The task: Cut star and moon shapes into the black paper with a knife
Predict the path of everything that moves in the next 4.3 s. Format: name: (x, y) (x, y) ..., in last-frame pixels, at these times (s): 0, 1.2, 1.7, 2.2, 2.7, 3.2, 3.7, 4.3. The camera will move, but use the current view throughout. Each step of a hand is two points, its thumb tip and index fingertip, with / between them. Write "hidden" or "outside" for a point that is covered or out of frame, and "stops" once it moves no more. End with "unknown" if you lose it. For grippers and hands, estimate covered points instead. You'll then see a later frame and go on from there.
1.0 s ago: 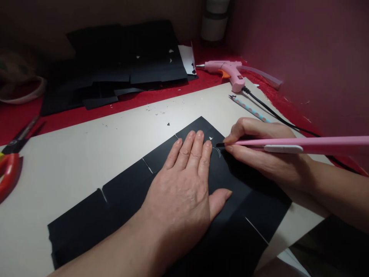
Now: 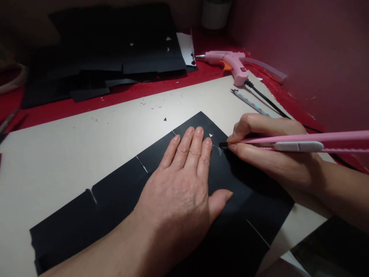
pink and white craft knife: (300, 143) (294, 119) (300, 130) (298, 128) (298, 130) (299, 127) (295, 101) (250, 102)
black paper sheet with slits: (176, 215) (203, 233) (206, 234) (206, 234) (207, 233) (207, 234) (216, 232) (220, 231)
left hand: (233, 181)/(209, 139) (228, 178)/(200, 133) (229, 181)/(198, 134) (231, 182)/(198, 135) (230, 182)/(198, 135) (230, 183)/(197, 135) (215, 182)/(194, 136) (216, 170)/(169, 152)
right hand: (231, 143)/(239, 151) (228, 138)/(230, 142) (228, 139)/(230, 146) (231, 140)/(233, 146) (232, 139)/(235, 147) (232, 141)/(236, 148) (224, 138)/(229, 143) (202, 134)/(201, 137)

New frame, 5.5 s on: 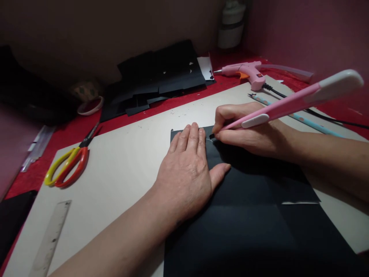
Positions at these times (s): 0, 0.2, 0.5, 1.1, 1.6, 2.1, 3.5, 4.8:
pink and white craft knife: (277, 110) (277, 109) (278, 109) (262, 99) (268, 110) (276, 113) (279, 104) (272, 109)
black paper sheet with slits: (245, 215) (245, 216) (245, 216) (245, 216) (270, 220) (270, 219) (266, 217) (212, 220)
right hand: (222, 134)/(223, 138) (222, 135)/(224, 139) (223, 134)/(225, 139) (220, 134)/(224, 135) (223, 136)/(223, 138) (223, 137)/(225, 140) (220, 131)/(225, 131) (212, 138)/(220, 138)

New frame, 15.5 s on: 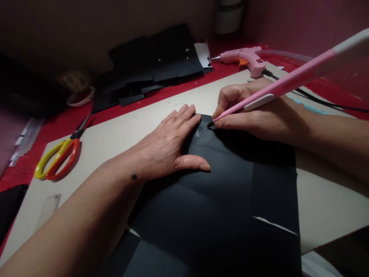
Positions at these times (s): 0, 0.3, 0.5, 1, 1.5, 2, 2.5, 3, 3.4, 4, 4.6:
pink and white craft knife: (281, 87) (281, 87) (281, 89) (285, 97) (284, 98) (283, 98) (294, 87) (283, 94) (277, 96) stops
black paper sheet with slits: (210, 210) (210, 210) (211, 210) (211, 209) (212, 210) (212, 210) (221, 209) (238, 203) stops
left hand: (213, 173)/(200, 115) (212, 172)/(200, 115) (213, 173)/(201, 115) (204, 152)/(206, 130) (201, 144)/(206, 131) (203, 145)/(208, 132) (204, 147)/(204, 130) (209, 151)/(205, 128) (211, 152)/(209, 124) stops
right hand: (216, 125)/(221, 122) (217, 125)/(221, 123) (217, 125)/(221, 124) (217, 126)/(222, 127) (216, 126)/(222, 126) (216, 125)/(224, 127) (222, 118)/(228, 119) (216, 122)/(220, 123) stops

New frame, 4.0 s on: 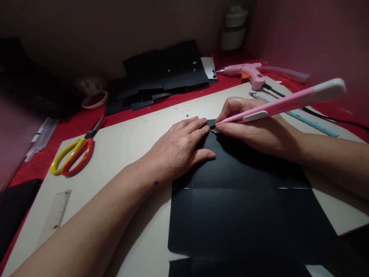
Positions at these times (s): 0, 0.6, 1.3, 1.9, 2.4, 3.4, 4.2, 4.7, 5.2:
pink and white craft knife: (274, 107) (273, 107) (274, 108) (279, 108) (280, 108) (281, 107) (281, 110) (278, 104) (239, 123)
black paper sheet with slits: (239, 204) (239, 204) (239, 203) (239, 204) (239, 204) (241, 205) (239, 204) (232, 196) (231, 193)
left hand: (214, 155)/(211, 127) (215, 155)/(211, 128) (214, 156)/(210, 127) (214, 156)/(211, 128) (215, 156)/(212, 129) (213, 155)/(212, 128) (214, 157)/(210, 128) (211, 152)/(208, 127) (192, 133)/(187, 121)
right hand: (218, 126)/(222, 129) (219, 127)/(222, 129) (221, 128)/(224, 129) (222, 128)/(227, 130) (223, 128)/(230, 130) (227, 128)/(229, 131) (226, 130)/(230, 132) (227, 114)/(231, 120) (212, 113)/(209, 106)

